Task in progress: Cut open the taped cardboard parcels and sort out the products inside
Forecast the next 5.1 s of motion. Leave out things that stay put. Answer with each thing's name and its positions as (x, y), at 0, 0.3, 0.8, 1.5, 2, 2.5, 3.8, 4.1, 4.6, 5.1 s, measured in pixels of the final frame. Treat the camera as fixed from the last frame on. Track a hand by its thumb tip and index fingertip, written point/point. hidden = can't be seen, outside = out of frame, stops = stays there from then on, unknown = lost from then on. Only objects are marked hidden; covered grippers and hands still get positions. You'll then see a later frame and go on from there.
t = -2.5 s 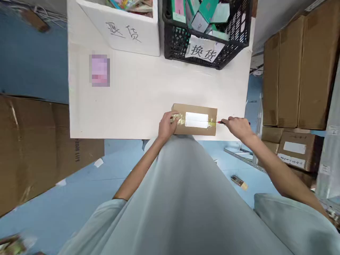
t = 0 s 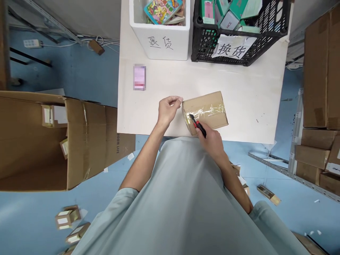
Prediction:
red and black utility knife: (198, 125) (197, 123) (199, 115) (208, 120) (237, 109) (242, 108) (234, 125) (235, 125) (237, 125) (240, 126)
left hand: (183, 97)/(182, 100) (183, 94)/(182, 100) (188, 104)/(187, 101) (188, 106)/(186, 103) (190, 104)/(191, 101) (215, 117)/(220, 112) (213, 126)/(222, 121) (214, 123)/(221, 118) stops
right hand: (198, 129)/(196, 124) (195, 127)/(194, 120) (193, 123)/(191, 116) (198, 132)/(195, 130) (223, 121)/(224, 112) (230, 119)/(229, 110) (230, 136)/(231, 129) (227, 136)/(230, 127) (227, 137)/(228, 127) (226, 133)/(228, 124)

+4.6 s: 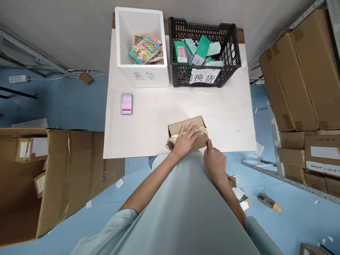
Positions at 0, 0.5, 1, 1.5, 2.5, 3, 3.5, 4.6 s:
taped cardboard parcel with white label: (188, 134) (188, 134) (188, 131) (190, 132) (190, 134) (171, 146) (174, 130) (183, 125)
red and black utility knife: (207, 142) (208, 142) (207, 135) (219, 128) (215, 142) (215, 134) stops
left hand: (195, 139)/(203, 132) (196, 139)/(202, 132) (196, 136)/(202, 128) (197, 137)/(203, 130) (176, 146)/(169, 134) (154, 148)/(150, 140) (151, 134)/(150, 130) (167, 143)/(169, 142)
right hand: (210, 151)/(210, 141) (208, 147)/(210, 139) (207, 141)/(210, 133) (217, 132)/(219, 125) (213, 135)/(214, 132) (198, 137)/(198, 139) (199, 129)/(197, 131) (189, 121)/(196, 107)

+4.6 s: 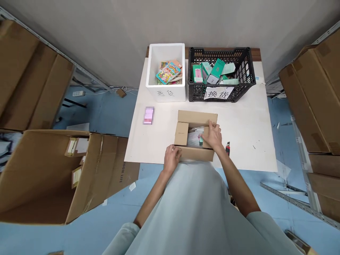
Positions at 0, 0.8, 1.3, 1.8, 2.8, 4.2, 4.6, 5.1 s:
green and pink product box: (200, 140) (200, 140) (200, 140) (200, 140) (204, 140) (203, 116) (206, 121) (207, 116)
left hand: (179, 153)/(181, 152) (189, 151)/(193, 150) (196, 151)/(198, 149) (181, 145)/(176, 134) (199, 143)/(203, 136) (187, 101)/(180, 89) (197, 107)/(195, 90) (203, 105)/(193, 90)
right hand: (201, 134)/(209, 121) (216, 138)/(215, 128) (207, 150)/(209, 130) (205, 154)/(209, 127) (205, 152)/(208, 126) (216, 137)/(209, 134) (222, 139)/(215, 139) (207, 146)/(223, 131)

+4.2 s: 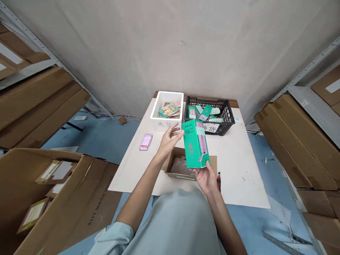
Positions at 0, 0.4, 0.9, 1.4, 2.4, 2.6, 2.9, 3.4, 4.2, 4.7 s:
green and pink product box: (195, 144) (198, 148) (199, 144) (197, 148) (199, 151) (198, 152) (199, 154) (205, 134) (198, 110) (198, 110)
left hand: (184, 131)/(179, 123) (190, 135)/(189, 125) (195, 134)/(188, 124) (189, 123)/(192, 127) (194, 130)/(192, 133) (196, 134)/(193, 134) (199, 136)/(195, 133) (204, 134)/(200, 128) (159, 149)/(158, 150) (166, 170)/(167, 167)
right hand: (204, 160)/(200, 158) (210, 162)/(205, 163) (198, 169)/(211, 155) (206, 169)/(208, 161) (215, 169)/(208, 161) (202, 174)/(214, 161) (203, 171)/(208, 163) (207, 142)/(207, 140) (219, 159)/(217, 160) (208, 176)/(205, 174)

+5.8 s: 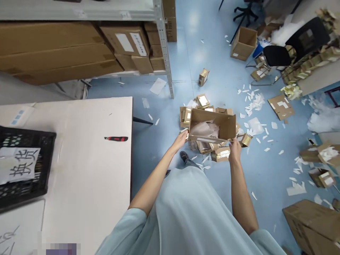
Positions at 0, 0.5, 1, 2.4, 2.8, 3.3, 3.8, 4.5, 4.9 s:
taped cardboard parcel with white label: (211, 129) (202, 136) (202, 136) hidden hidden hidden hidden hidden hidden
left hand: (189, 131)/(191, 131) (182, 135)/(183, 137) (129, 201)/(132, 200) outside outside outside outside outside outside
right hand: (236, 137)/(231, 136) (206, 126)/(204, 127) (140, 159)/(144, 156) outside outside outside unknown

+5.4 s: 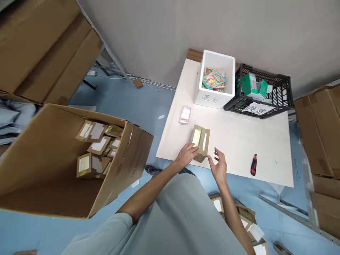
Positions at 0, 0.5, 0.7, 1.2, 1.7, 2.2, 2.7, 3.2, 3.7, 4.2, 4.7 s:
small yellow-taped cardboard parcel: (200, 142) (201, 147) (201, 147) (201, 147) (201, 147) (201, 147) (201, 147) (201, 147) (214, 149) (227, 149) (227, 149)
small yellow-taped cardboard parcel: (86, 165) (86, 165) (86, 165) (86, 165) (84, 166) (93, 165) (69, 159) (139, 138) (195, 139) (210, 141) (210, 141)
left hand: (196, 153)/(201, 153) (166, 160)/(168, 157) (125, 171)/(129, 166) (79, 188)/(83, 183) (88, 171)/(72, 176) (93, 170)/(76, 175) (66, 176)/(41, 177) (133, 159)/(117, 143) (196, 155)/(187, 143) (195, 158)/(194, 149) (119, 171)/(120, 164)
right hand: (209, 156)/(214, 148) (171, 151)/(172, 145) (134, 156)/(137, 151) (78, 170)/(86, 166) (87, 164)/(91, 163) (95, 165)/(98, 165) (56, 175)/(61, 167) (136, 160)/(138, 150) (210, 163)/(208, 156) (205, 154)/(203, 149) (135, 162)/(135, 159)

